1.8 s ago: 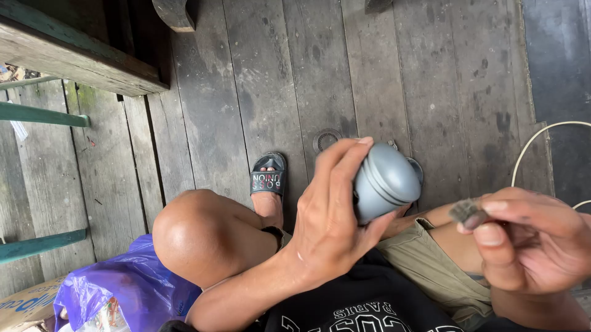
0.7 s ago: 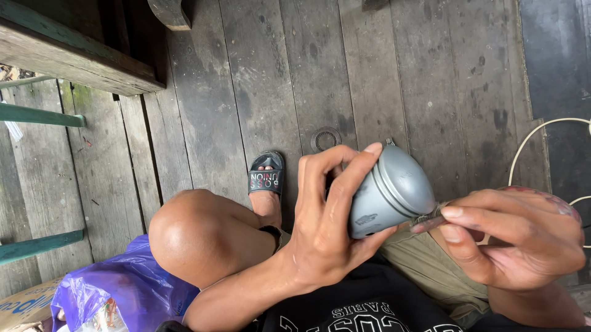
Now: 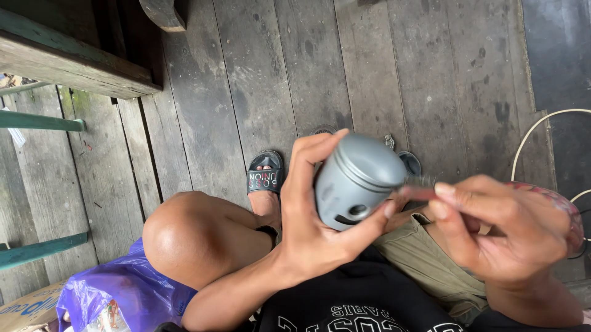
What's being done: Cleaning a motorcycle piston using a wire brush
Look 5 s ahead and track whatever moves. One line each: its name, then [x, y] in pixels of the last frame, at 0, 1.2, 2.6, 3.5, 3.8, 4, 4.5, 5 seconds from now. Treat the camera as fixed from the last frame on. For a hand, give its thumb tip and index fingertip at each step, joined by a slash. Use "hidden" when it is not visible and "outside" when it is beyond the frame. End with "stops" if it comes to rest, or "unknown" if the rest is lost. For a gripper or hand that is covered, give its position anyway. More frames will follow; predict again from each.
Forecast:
silver metal piston: [358, 181] [378, 197] [376, 202] [376, 199] [375, 201] [375, 203] [377, 202] [383, 205]
red-handled wire brush: [434, 195] [443, 229] [466, 179] [488, 245] [480, 200] [428, 210] [453, 161] [438, 226]
left hand: [391, 204]/[344, 139] [404, 230]/[379, 153] [392, 209]/[381, 170] [389, 216]/[383, 167] [388, 215]/[381, 169] [393, 221]/[380, 170] [394, 214]/[381, 170] [418, 225]/[389, 173]
right hand: [441, 196]/[450, 191] [448, 230]/[448, 217] [461, 182]/[458, 167] [487, 256]/[471, 226] [484, 214]/[478, 180] [431, 210]/[424, 199] [445, 165]/[451, 156] [434, 230]/[435, 219]

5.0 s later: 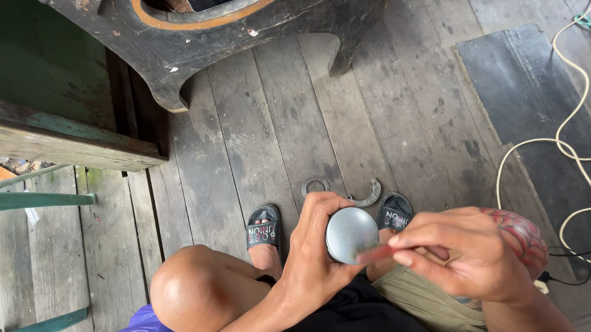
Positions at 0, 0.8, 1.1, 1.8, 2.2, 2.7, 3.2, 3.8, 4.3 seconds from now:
silver metal piston: [351, 235] [361, 238] [362, 239] [358, 237] [349, 237] [347, 240] [345, 250] stops
red-handled wire brush: [399, 248] [404, 248] [401, 234] [394, 246] [397, 244] [394, 258] [410, 252] [415, 245] [417, 242]
left hand: [382, 250]/[352, 208] [373, 241]/[362, 205] [372, 241]/[361, 203] [373, 247]/[357, 205] [370, 244]/[349, 203] [371, 249]/[347, 207] [366, 256]/[347, 214] [356, 246]/[346, 213] [354, 245]/[345, 212]
right hand: [396, 252]/[395, 243] [399, 252]/[397, 244] [401, 242]/[400, 229] [395, 245]/[399, 243] [402, 242]/[415, 248] [402, 260]/[408, 254] [419, 255]/[403, 263] [422, 248]/[426, 239] [424, 241]/[422, 236]

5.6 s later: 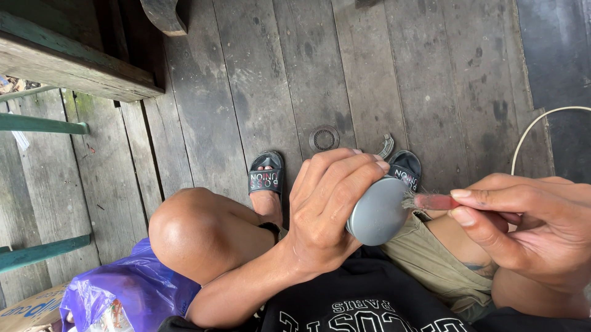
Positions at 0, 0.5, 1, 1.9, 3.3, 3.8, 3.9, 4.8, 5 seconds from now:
silver metal piston: [377, 211] [376, 210] [376, 211] [377, 211] [387, 201] [383, 200] stops
red-handled wire brush: [449, 202] [445, 201] [451, 197] [450, 198] [440, 214] [440, 205] [439, 206] [433, 201] [443, 200]
left hand: [391, 204]/[382, 167] [394, 202]/[381, 166] [376, 196]/[381, 166] [379, 198]/[381, 166] [386, 185]/[389, 161] [383, 188]/[387, 162] [382, 189]/[385, 163] [401, 211]/[389, 167] [396, 210]/[388, 169]
right hand: [455, 206]/[457, 195] [452, 203]/[457, 191] [457, 199]/[463, 187] [458, 200]/[463, 190] [462, 217]/[450, 204] [454, 210]/[448, 199] [458, 208]/[449, 196] [437, 201]/[446, 194] [451, 199]/[459, 194]

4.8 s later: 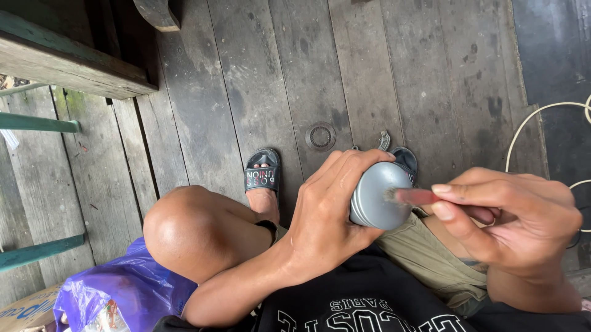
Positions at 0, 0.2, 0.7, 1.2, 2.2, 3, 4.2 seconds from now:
red-handled wire brush: [432, 196] [442, 195] [423, 184] [424, 185] [457, 188] [437, 201] [440, 186]
left hand: [401, 207]/[389, 162] [395, 206]/[388, 164] [383, 206]/[385, 163] [394, 202]/[384, 157] [390, 205]/[384, 161] [395, 206]/[380, 159] [400, 203]/[381, 155]
right hand: [437, 196]/[445, 189] [451, 194]/[458, 189] [432, 181]/[431, 176] [436, 181]/[435, 180] [454, 205]/[460, 210] [444, 202]/[437, 195] [452, 190]/[448, 182]

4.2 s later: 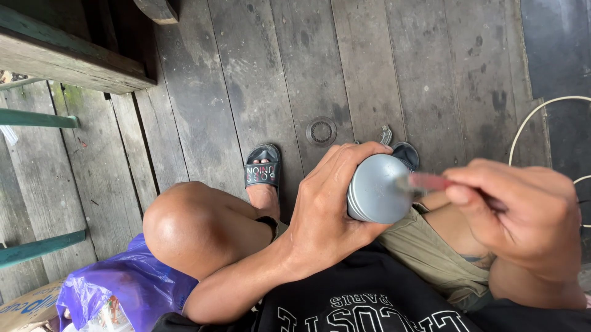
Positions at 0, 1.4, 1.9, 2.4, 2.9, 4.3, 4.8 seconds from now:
silver metal piston: [380, 189] [389, 191] [388, 191] [383, 192] [393, 195] [398, 203] [393, 191]
red-handled wire brush: [443, 184] [443, 185] [446, 202] [442, 180] [433, 217] outside [450, 167]
left hand: [402, 201]/[383, 152] [409, 203]/[395, 155] [408, 206]/[393, 154] [411, 206]/[392, 153] [420, 206]/[400, 160] [415, 210]/[408, 164] [414, 204]/[399, 153]
right hand: [455, 188]/[452, 180] [448, 199]/[436, 180] [444, 203]/[423, 187] [454, 179]/[450, 170] [445, 218]/[443, 215] outside/[401, 315] [461, 168]/[457, 162]

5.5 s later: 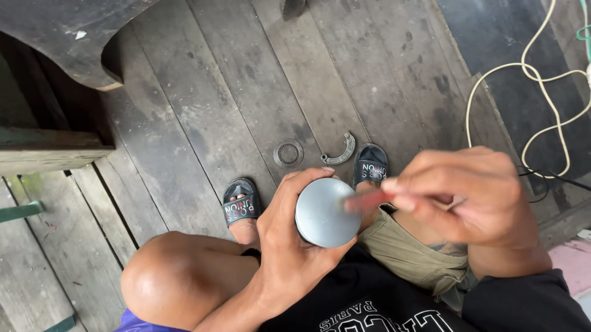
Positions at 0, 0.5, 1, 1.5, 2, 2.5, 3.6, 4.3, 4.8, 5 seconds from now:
silver metal piston: [327, 212] [324, 213] [322, 210] [322, 207] [322, 211] [310, 217] [322, 215] [321, 210] [322, 218] [329, 218]
red-handled wire brush: [382, 196] [389, 189] [392, 203] [387, 209] [370, 212] [362, 213] [366, 210] [351, 240] [369, 201] [377, 200]
left hand: [359, 213]/[326, 174] [360, 225]/[322, 175] [364, 220]/[323, 171] [364, 222]/[322, 170] [312, 216]/[326, 171] [291, 187]/[331, 181] [307, 183]/[342, 178] [305, 181]/[337, 176] [310, 186]/[341, 181] [326, 198]/[338, 179]
right hand: [397, 200]/[391, 192] [401, 195]/[394, 187] [398, 204]/[390, 190] [397, 208]/[393, 195] [381, 208]/[377, 198] [379, 216]/[366, 202] [378, 219]/[379, 214] [370, 230]/[370, 223] [378, 201]/[376, 189] [389, 200]/[381, 190]

